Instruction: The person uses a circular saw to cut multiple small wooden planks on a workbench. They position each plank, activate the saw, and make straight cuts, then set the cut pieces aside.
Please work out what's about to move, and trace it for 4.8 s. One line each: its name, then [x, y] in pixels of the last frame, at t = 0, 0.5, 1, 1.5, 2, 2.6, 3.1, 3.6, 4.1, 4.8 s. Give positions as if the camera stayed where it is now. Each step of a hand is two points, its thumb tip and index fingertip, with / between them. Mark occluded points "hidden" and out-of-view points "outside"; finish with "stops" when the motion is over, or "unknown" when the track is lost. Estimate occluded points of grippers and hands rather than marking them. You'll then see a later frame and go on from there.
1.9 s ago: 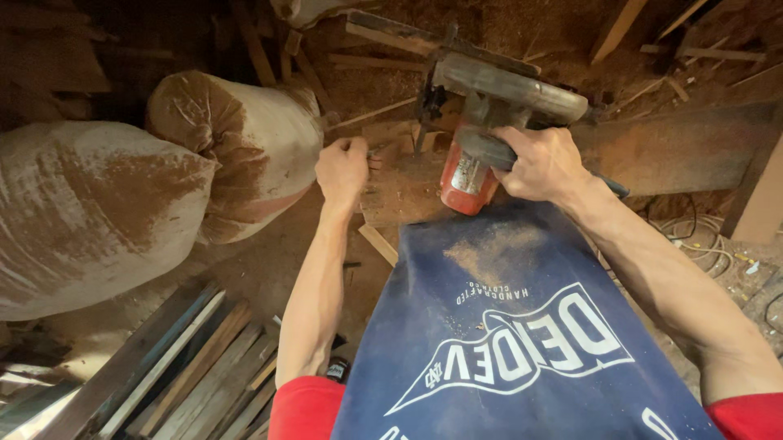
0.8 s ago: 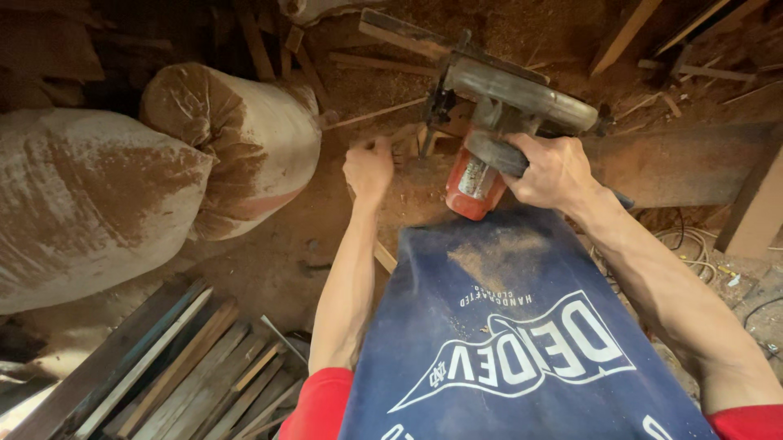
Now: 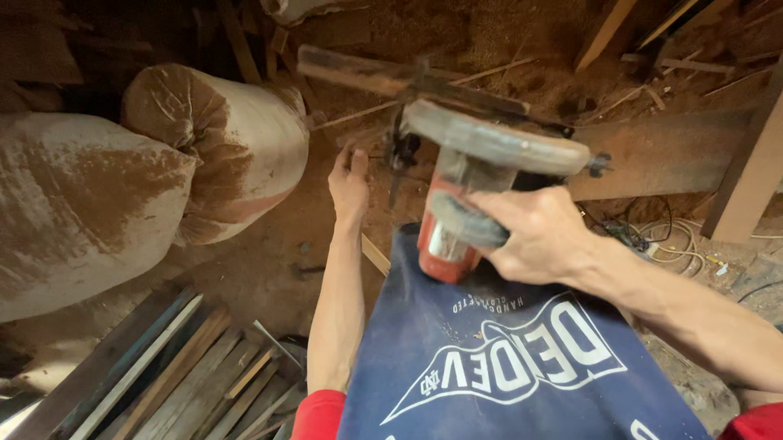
red and silver circular saw: [475, 174] [428, 170] [434, 165] [428, 163] [420, 168] [410, 167] stops
short brown wooden plank: [377, 149] [384, 124] [391, 96] [394, 92] [391, 93] [392, 92] [395, 94] [400, 95] [406, 94] [394, 94]
left hand: [359, 154]/[355, 145] [366, 178]/[368, 175] [364, 177]/[358, 184] [359, 182]/[353, 184] [356, 180]/[351, 185] [356, 179]/[351, 177] [357, 180]/[353, 184] stops
right hand: [480, 235]/[469, 195] [437, 240]/[418, 208] [441, 238]/[431, 215] [435, 235]/[424, 211] [419, 242]/[406, 215] [398, 241]/[393, 220] [393, 240]/[391, 221] [395, 241]/[391, 222] [393, 240]/[388, 219] [402, 244]/[395, 218]

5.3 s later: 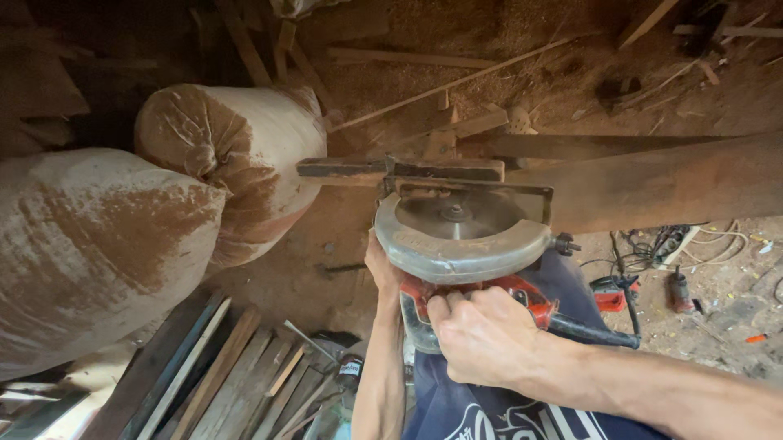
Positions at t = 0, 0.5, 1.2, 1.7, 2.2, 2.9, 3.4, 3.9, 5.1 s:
red and silver circular saw: [461, 258] [456, 257] [438, 253] [483, 266] [558, 188] [548, 174] [587, 171] [585, 173] [561, 213]
short brown wooden plank: [439, 147] [442, 146] [458, 149] [432, 118] [400, 80] [368, 94] stops
grooved wooden plank with green edge: hidden hidden hidden hidden outside outside outside outside [526, 398]
left hand: [393, 232]/[388, 225] [393, 232]/[390, 225] [375, 233]/[370, 233] [362, 246]/[355, 222] [420, 192]/[411, 164] [435, 222]/[431, 214] [580, 235]/[570, 186] [577, 197]/[554, 171] [531, 238]/[542, 196]
right hand: [458, 340]/[447, 310] [451, 339]/[441, 308] [441, 336]/[429, 308] [534, 339]/[494, 300] [563, 241]/[564, 212] [556, 224]/[558, 198] [567, 219]/[563, 187] outside [563, 216]/[562, 184]

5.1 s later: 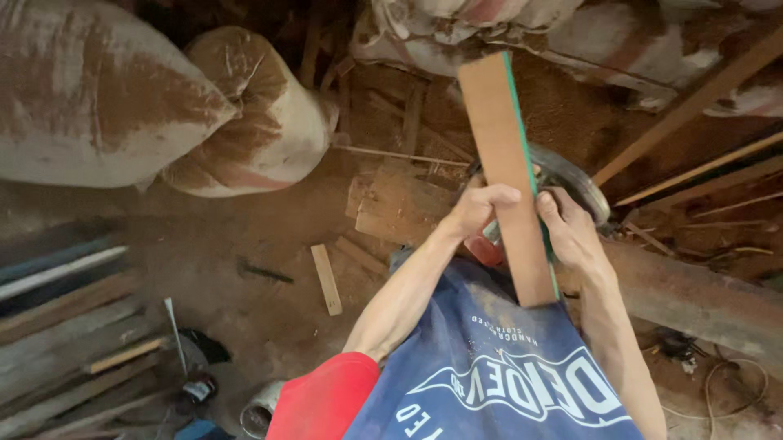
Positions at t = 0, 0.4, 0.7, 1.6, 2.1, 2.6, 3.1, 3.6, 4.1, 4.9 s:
red and silver circular saw: [538, 193] [545, 196] [530, 201] [525, 204] [524, 204] [524, 207] [498, 210] [501, 233] [505, 241] [502, 244]
grooved wooden plank with green edge: [509, 178] [362, 111] [388, 130] [408, 146] [405, 146] [386, 122] [401, 131] [384, 123] [414, 133] [414, 126]
left hand: [514, 193]/[532, 168] [411, 165]/[407, 135] [412, 153]/[431, 148] [411, 169]/[417, 163] [415, 165]/[420, 163] [383, 138]/[401, 146] [400, 163]/[409, 164] [391, 158]/[391, 150] [420, 156]/[424, 150] [425, 167]/[423, 162]
right hand: [540, 194]/[541, 190] [526, 223]/[545, 208] [507, 233]/[526, 213] [504, 230]/[522, 212] [503, 232]/[521, 214] [506, 237]/[524, 219] [483, 252]/[496, 225] [492, 270]/[493, 247] [495, 277]/[500, 255] [491, 278]/[500, 254]

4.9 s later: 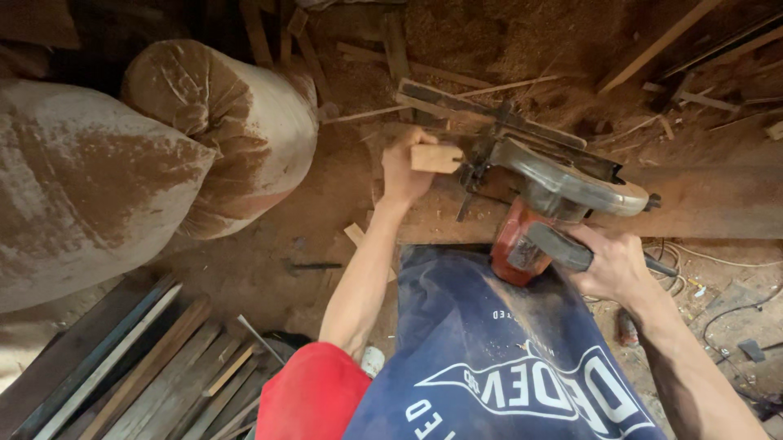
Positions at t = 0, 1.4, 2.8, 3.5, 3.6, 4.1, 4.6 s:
red and silver circular saw: [551, 202] [550, 201] [550, 201] [544, 194] [553, 204] [555, 205] [574, 193]
grooved wooden plank with green edge: [436, 156] [435, 170] [434, 164] [424, 162] [424, 163] [418, 152] [422, 158]
left hand: [439, 150]/[435, 146] [428, 161]/[426, 148] [457, 176]/[422, 145] [424, 169]/[401, 153] [421, 165]/[399, 155] [421, 179]/[407, 149] [424, 177]/[425, 158]
right hand: [558, 256]/[560, 228] [537, 157]/[536, 163] [580, 224]/[576, 212] [560, 259]/[552, 223] [570, 275]/[559, 236] [570, 284]/[558, 238] [574, 264]/[575, 219]

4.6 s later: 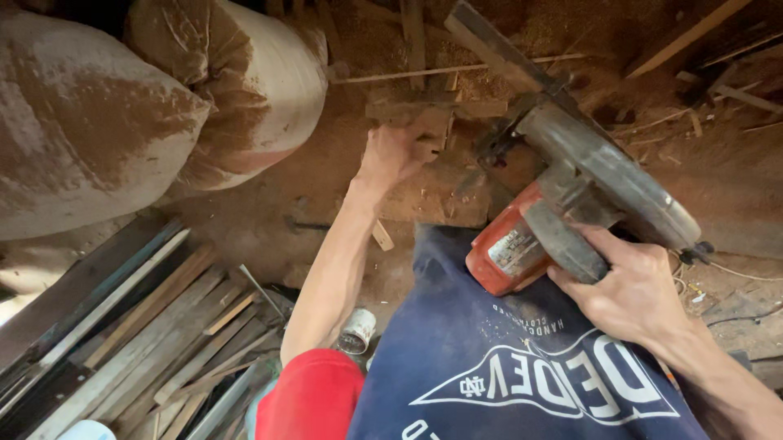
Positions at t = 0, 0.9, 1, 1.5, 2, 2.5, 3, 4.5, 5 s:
red and silver circular saw: [575, 196] [477, 215] [474, 213] [471, 212] [470, 209] [464, 208] [461, 207] [450, 203] [458, 203]
grooved wooden plank with green edge: [425, 132] [429, 104] [430, 104] [439, 106] [443, 106] [447, 106] [453, 104] [468, 108] [450, 104]
left hand: [424, 153]/[427, 132] [400, 186]/[395, 181] [398, 186]/[392, 178] [397, 183]/[386, 171] [393, 185]/[385, 170] [397, 186]/[389, 176] [399, 185]/[383, 157] [390, 181]/[377, 165] [397, 174]/[383, 157]
right hand: [557, 273]/[567, 227] [468, 295]/[453, 256] [468, 292]/[457, 256] [461, 291]/[453, 253] [453, 287]/[448, 260] [442, 284]/[438, 257] [433, 284]/[432, 257] [426, 280]/[421, 252] [431, 276]/[432, 251]

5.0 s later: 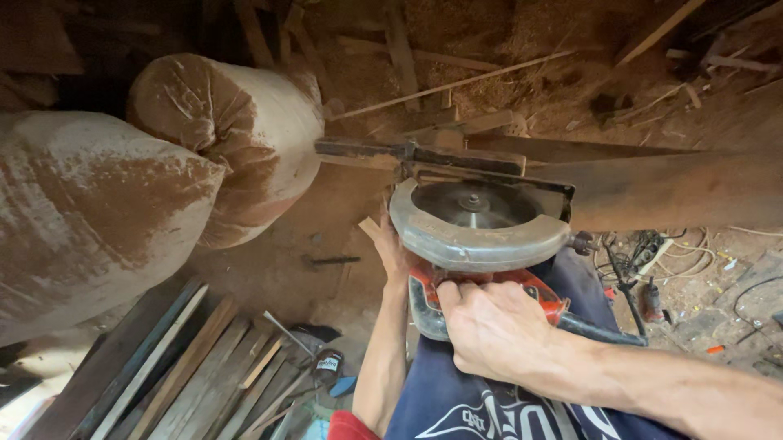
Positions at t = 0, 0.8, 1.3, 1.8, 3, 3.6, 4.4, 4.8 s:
red and silver circular saw: [476, 248] [469, 248] [469, 248] [467, 247] [512, 244] [592, 180] [565, 180] [553, 184]
grooved wooden plank with green edge: [447, 141] [450, 141] [455, 141] [463, 142] [389, 169] [453, 161] [443, 192] [438, 178]
left hand: [408, 215]/[391, 200] [410, 222]/[389, 200] [412, 222]/[389, 199] [404, 223]/[388, 203] [382, 200]/[358, 158] [427, 188]/[429, 167] [414, 189]/[410, 176] [431, 164]/[422, 160]
right hand: [466, 328]/[461, 304] [458, 328]/[450, 298] [455, 329]/[451, 302] [455, 328]/[447, 298] [557, 330]/[517, 283] [588, 247]/[580, 208] [572, 238]/[575, 202] [581, 234]/[575, 204]

